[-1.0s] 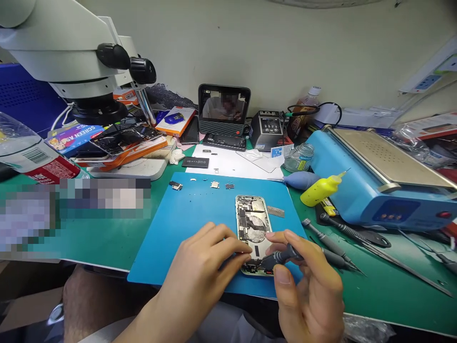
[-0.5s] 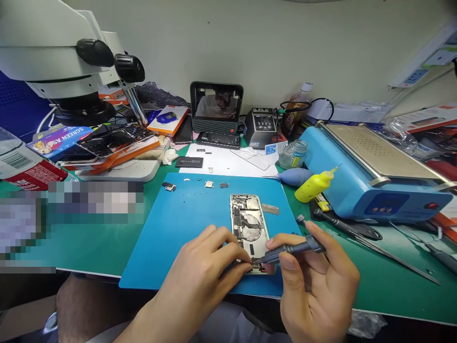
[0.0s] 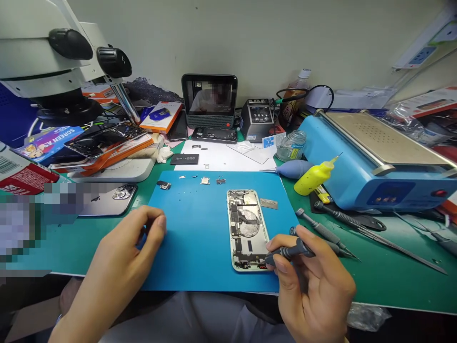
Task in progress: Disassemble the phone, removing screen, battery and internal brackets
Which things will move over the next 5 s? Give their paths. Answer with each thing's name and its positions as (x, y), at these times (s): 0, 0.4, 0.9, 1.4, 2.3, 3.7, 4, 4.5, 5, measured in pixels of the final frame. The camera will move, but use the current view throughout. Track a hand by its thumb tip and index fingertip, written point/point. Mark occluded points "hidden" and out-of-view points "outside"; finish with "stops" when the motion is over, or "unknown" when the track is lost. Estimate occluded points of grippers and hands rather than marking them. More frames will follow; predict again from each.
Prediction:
dark blue-grey precision screwdriver: (289, 252) (278, 260) (278, 260) (277, 263) (292, 249) (283, 247) (288, 249) (291, 247) (292, 247)
left hand: (164, 218)/(161, 229) (154, 203)/(151, 207) (184, 194)/(187, 197) (182, 194)/(189, 197) (254, 255)/(253, 257) (179, 195)/(182, 197) (194, 194)/(195, 197) (188, 194)/(196, 197) (202, 191)/(202, 198)
right hand: (274, 250)/(285, 226) (263, 253)/(271, 242) (268, 258)/(270, 249) (273, 263)/(272, 248) (274, 247)/(298, 220) (277, 247)/(295, 225) (284, 248)/(287, 232) (285, 250)/(297, 226) (279, 250)/(297, 226)

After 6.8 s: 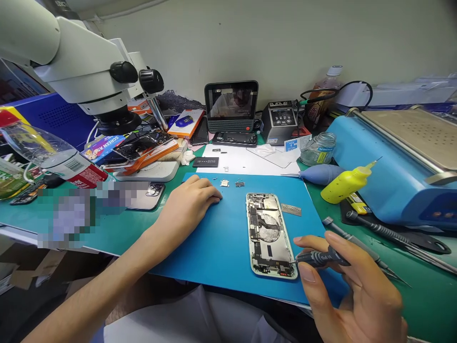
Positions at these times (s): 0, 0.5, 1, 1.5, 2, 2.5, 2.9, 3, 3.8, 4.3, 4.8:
left hand: (215, 195)/(218, 200) (215, 194)/(214, 201) (216, 197)/(214, 202) (212, 187)/(209, 193) (215, 198)/(215, 201) (213, 197)/(215, 200) (215, 198)/(214, 202) (217, 198)/(214, 201) (206, 191)/(212, 199) (221, 198)/(220, 198) (233, 200)/(232, 201)

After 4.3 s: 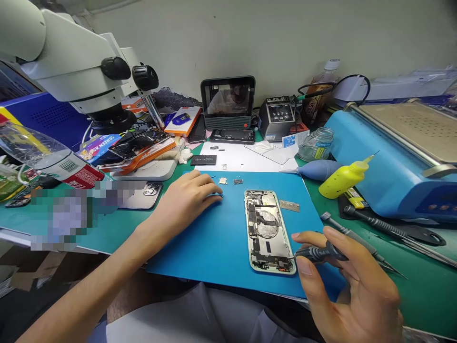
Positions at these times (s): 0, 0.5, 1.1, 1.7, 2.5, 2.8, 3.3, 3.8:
left hand: (219, 195)/(218, 195) (231, 197)/(230, 199) (193, 194)/(194, 196) (197, 195)/(200, 198) (199, 193)/(206, 195) (196, 195)/(202, 196) (196, 192)/(200, 196) (203, 219)/(207, 222)
right hand: (299, 253)/(315, 230) (298, 250)/(313, 230) (296, 253)/(305, 232) stops

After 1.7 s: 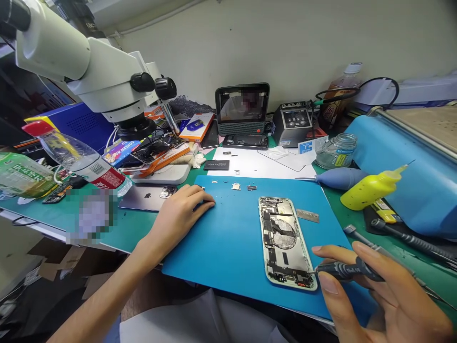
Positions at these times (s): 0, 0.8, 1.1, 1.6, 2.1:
left hand: (211, 201)/(213, 203) (212, 199)/(220, 202) (210, 201)/(215, 202) (210, 198)/(213, 202) (218, 226)/(222, 229)

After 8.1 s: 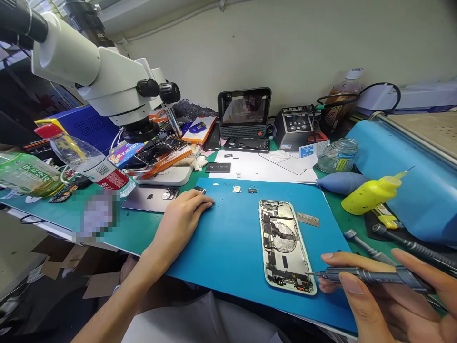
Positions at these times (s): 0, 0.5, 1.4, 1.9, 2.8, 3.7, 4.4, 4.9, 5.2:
opened phone chassis: (286, 246) (286, 246) (285, 248) (284, 245) (273, 230) (271, 229) (269, 225) stops
dark blue-grey precision screwdriver: hidden (372, 277) (354, 274) (403, 271) hidden hidden (343, 256) stops
light grey precision screwdriver: (376, 253) (376, 253) (376, 253) (376, 253) (385, 258) (398, 255) (288, 236) (286, 236) (282, 233)
left hand: (209, 199)/(214, 205) (201, 213)/(207, 213) (266, 254)/(265, 234) (260, 245)/(250, 210) (257, 240)/(265, 231) (257, 238)/(262, 227) stops

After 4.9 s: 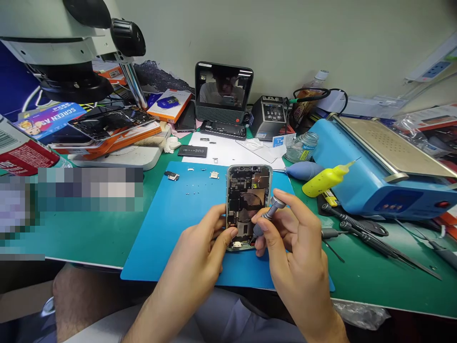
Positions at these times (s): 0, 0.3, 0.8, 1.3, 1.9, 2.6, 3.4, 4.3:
light grey precision screwdriver: (266, 218) (262, 216) (257, 213) (255, 218) (259, 215) (279, 216) (261, 219) (248, 207)
left hand: (234, 225)/(239, 212) (236, 224)/(240, 210) (235, 223)/(240, 214) (232, 227)/(242, 217) (229, 230)/(227, 188) (238, 233)/(250, 232) (233, 230)/(245, 237) (231, 229)/(243, 238)
right hand: (262, 221)/(272, 193) (262, 219)/(263, 190) (256, 216)/(255, 186) (259, 222)/(251, 191) (265, 218)/(263, 187) (272, 221)/(299, 190) (257, 224)/(267, 191) (248, 213)/(240, 185)

